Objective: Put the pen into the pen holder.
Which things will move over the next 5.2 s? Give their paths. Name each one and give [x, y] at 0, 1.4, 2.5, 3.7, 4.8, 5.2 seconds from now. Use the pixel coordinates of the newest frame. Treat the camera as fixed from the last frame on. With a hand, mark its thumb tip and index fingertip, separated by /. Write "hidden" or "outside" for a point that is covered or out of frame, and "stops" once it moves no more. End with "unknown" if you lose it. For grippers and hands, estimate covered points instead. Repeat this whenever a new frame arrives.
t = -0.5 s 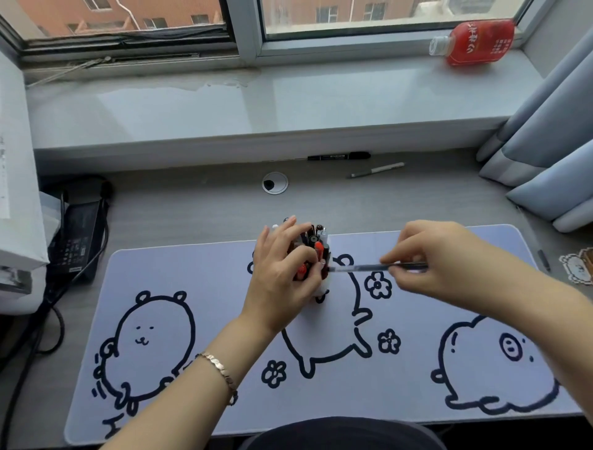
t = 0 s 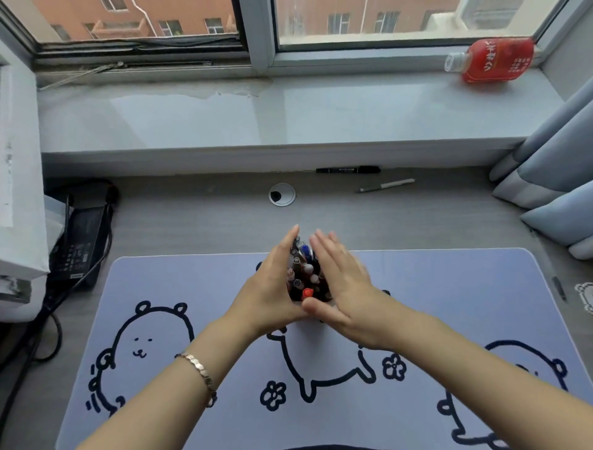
black marker pen: [348, 170] [379, 200] hidden hidden hidden hidden
white pen with gray-green grip: [385, 186] [393, 196] [380, 225] hidden hidden hidden
translucent pen with black end: [550, 269] [550, 269] [550, 269] [550, 269] [527, 224] [417, 203]
left hand: [324, 309]/[302, 223] [318, 268]/[309, 195] [346, 281]/[344, 224] [344, 300]/[319, 214] [417, 284]/[395, 207] [325, 277]/[317, 210]
right hand: [300, 301]/[310, 226] [386, 208]/[389, 208] [375, 244]/[372, 254] [346, 281]/[355, 258] [522, 242]/[520, 243] [403, 201]/[403, 192]

